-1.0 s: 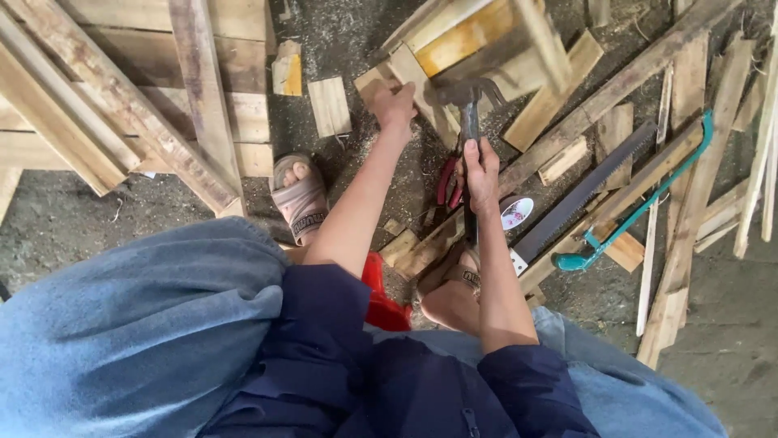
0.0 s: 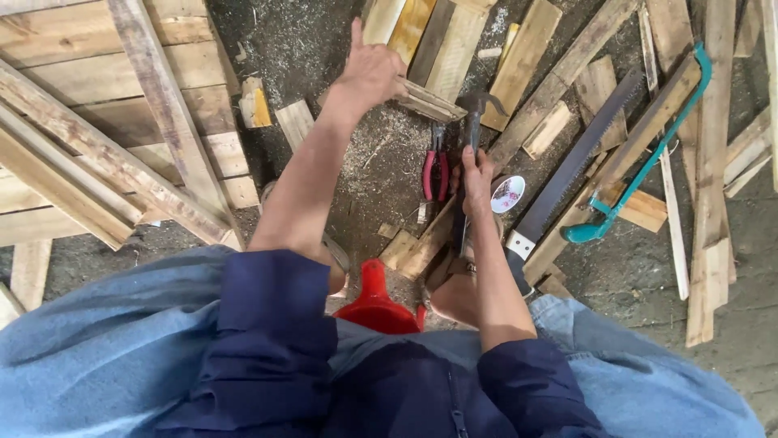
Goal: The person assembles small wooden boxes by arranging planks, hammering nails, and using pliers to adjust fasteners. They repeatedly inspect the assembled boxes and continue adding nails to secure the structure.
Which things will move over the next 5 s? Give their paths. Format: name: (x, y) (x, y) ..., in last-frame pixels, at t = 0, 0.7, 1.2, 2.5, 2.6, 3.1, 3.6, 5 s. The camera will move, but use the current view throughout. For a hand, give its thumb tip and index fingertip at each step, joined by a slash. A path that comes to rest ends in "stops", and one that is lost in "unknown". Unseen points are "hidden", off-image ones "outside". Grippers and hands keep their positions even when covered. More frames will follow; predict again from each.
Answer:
small wooden box: (425, 51) (421, 51) (421, 66) (410, 90) (419, 76) (428, 56) (446, 54) (441, 71)
claw hammer with black handle: (468, 164) (474, 173) (468, 176) (488, 166) (488, 164) (480, 177) stops
hand saw with dark blade and black handle: (569, 178) (569, 178) (569, 178) (569, 178) (569, 178) (588, 160) (580, 164) (73, 147)
left hand: (402, 93)/(399, 74) (382, 104)/(390, 103) (378, 111)/(386, 106) (366, 133)/(373, 106) (369, 130)/(376, 106) (380, 111)/(383, 95) (397, 109)/(405, 73) (261, 159)/(247, 161)
right hand: (469, 147)/(464, 157) (471, 148)/(461, 159) (465, 149)/(458, 158) (467, 125)/(455, 131) (468, 128)/(453, 139) (537, 194)/(551, 201) (561, 202)/(550, 212) (339, 108)/(335, 102)

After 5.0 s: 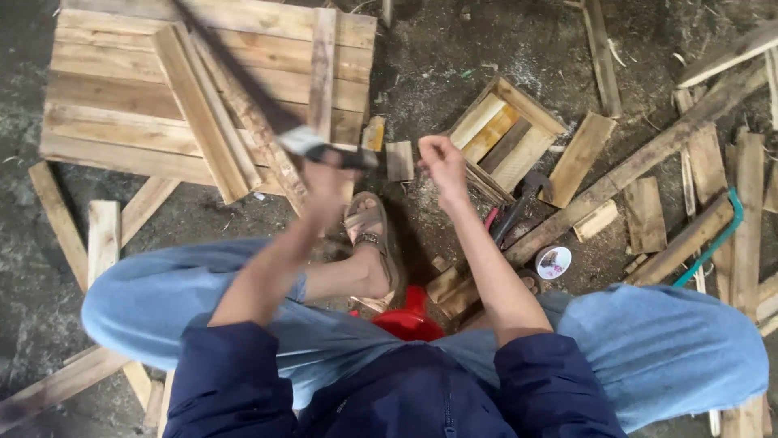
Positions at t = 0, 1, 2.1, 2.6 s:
small wooden box: (504, 140) (502, 141) (472, 157) (455, 161)
hand saw with dark blade and black handle: (261, 103) (107, 102) (107, 102) hidden
left hand: (347, 170)/(334, 169) (208, 77)/(200, 78) (413, 146)/(409, 133) (401, 153)/(398, 137)
right hand: (425, 144)/(423, 141) (475, 187)/(483, 191) (524, 176)/(504, 184) (494, 183)/(486, 184)

